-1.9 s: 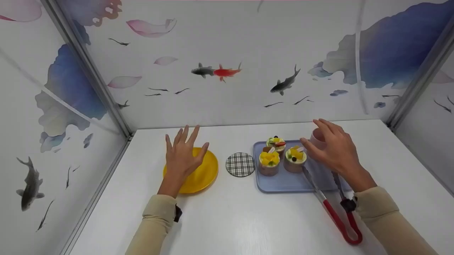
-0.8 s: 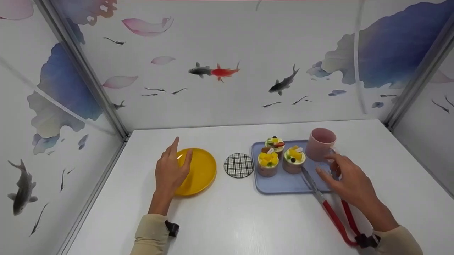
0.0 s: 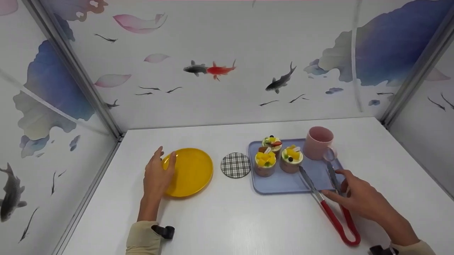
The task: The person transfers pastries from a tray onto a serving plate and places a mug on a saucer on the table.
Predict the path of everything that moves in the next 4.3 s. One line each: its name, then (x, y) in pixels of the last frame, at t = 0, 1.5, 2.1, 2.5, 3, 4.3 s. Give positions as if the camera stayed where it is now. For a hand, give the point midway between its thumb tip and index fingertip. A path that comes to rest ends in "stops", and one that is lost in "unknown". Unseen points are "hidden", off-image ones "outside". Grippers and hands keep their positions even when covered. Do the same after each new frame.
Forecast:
metal tongs with red handles: (333, 203) (329, 198) (325, 191) (325, 189) (324, 184) (315, 174)
left hand: (172, 151) (166, 167) stops
right hand: (332, 184) (328, 198) (327, 192) (325, 189) (324, 185) (315, 177)

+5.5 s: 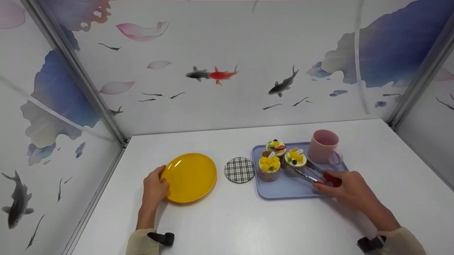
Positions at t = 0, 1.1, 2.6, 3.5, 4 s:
metal tongs with red handles: (321, 178) (322, 172) (309, 167) (285, 169) (270, 174)
pastry with yellow fruit and a dark berry: (295, 161) (297, 155) (285, 148) (260, 152) (245, 159)
right hand: (320, 183) (323, 177) (312, 170) (286, 171) (273, 177)

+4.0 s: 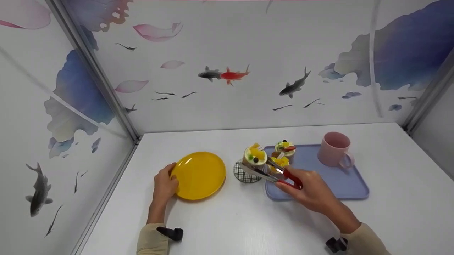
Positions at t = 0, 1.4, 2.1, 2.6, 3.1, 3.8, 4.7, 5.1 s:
metal tongs with red handles: (279, 175) (255, 182) (245, 183) (240, 182) (239, 182) (242, 181) (249, 186) (257, 188)
pastry with yellow fruit and a dark berry: (255, 159) (231, 170) (221, 171) (217, 170) (213, 171) (202, 167) stops
right hand: (282, 177) (258, 188) (248, 189) (245, 189) (242, 189) (246, 186) (252, 190) (259, 192)

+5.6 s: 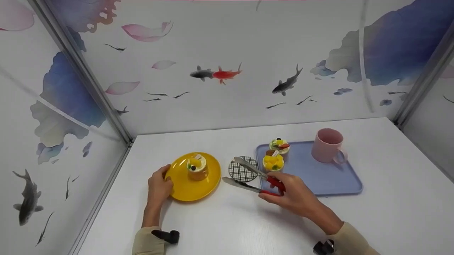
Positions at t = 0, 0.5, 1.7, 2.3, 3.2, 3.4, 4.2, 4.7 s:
metal tongs with red handles: (262, 183) (274, 180) (300, 176) (304, 177) (303, 181) (302, 180) (298, 180) (297, 179)
right hand: (265, 187) (277, 185) (302, 179) (307, 180) (307, 183) (306, 183) (300, 183) (299, 181)

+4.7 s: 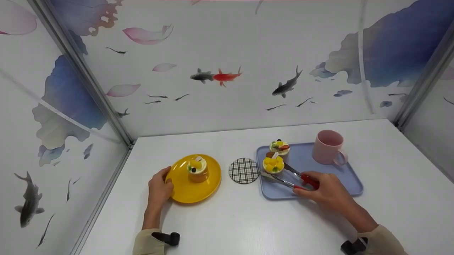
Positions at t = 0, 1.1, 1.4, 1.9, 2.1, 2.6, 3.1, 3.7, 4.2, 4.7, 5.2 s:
metal tongs with red handles: (297, 181) (296, 181) (296, 181) (294, 182) (292, 183) (285, 183) (276, 184) (267, 185) (260, 187) (257, 185) (246, 188)
pastry with mango cubes and a chocolate piece: (273, 168) (271, 167) (272, 166) (269, 167) (267, 168) (260, 169) (251, 171) (242, 173) (235, 174) (232, 173) (222, 176)
right hand: (300, 183) (299, 183) (298, 183) (295, 185) (294, 185) (288, 185) (278, 185) (269, 188) (262, 189) (259, 189) (248, 193)

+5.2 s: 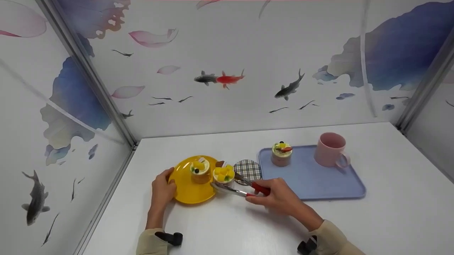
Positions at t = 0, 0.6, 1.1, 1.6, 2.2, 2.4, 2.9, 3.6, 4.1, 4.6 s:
metal tongs with red handles: (249, 189) (241, 188) (235, 186) (231, 190) (234, 192) (236, 194) (239, 194) (250, 188) (257, 185) (266, 178)
pastry with mango cubes and a chocolate piece: (224, 177) (217, 176) (212, 175) (207, 178) (203, 180) (202, 181) (197, 180) stops
right hand: (251, 195) (243, 193) (238, 193) (233, 197) (237, 200) (240, 201) (242, 202) (253, 192) (261, 190) (269, 183)

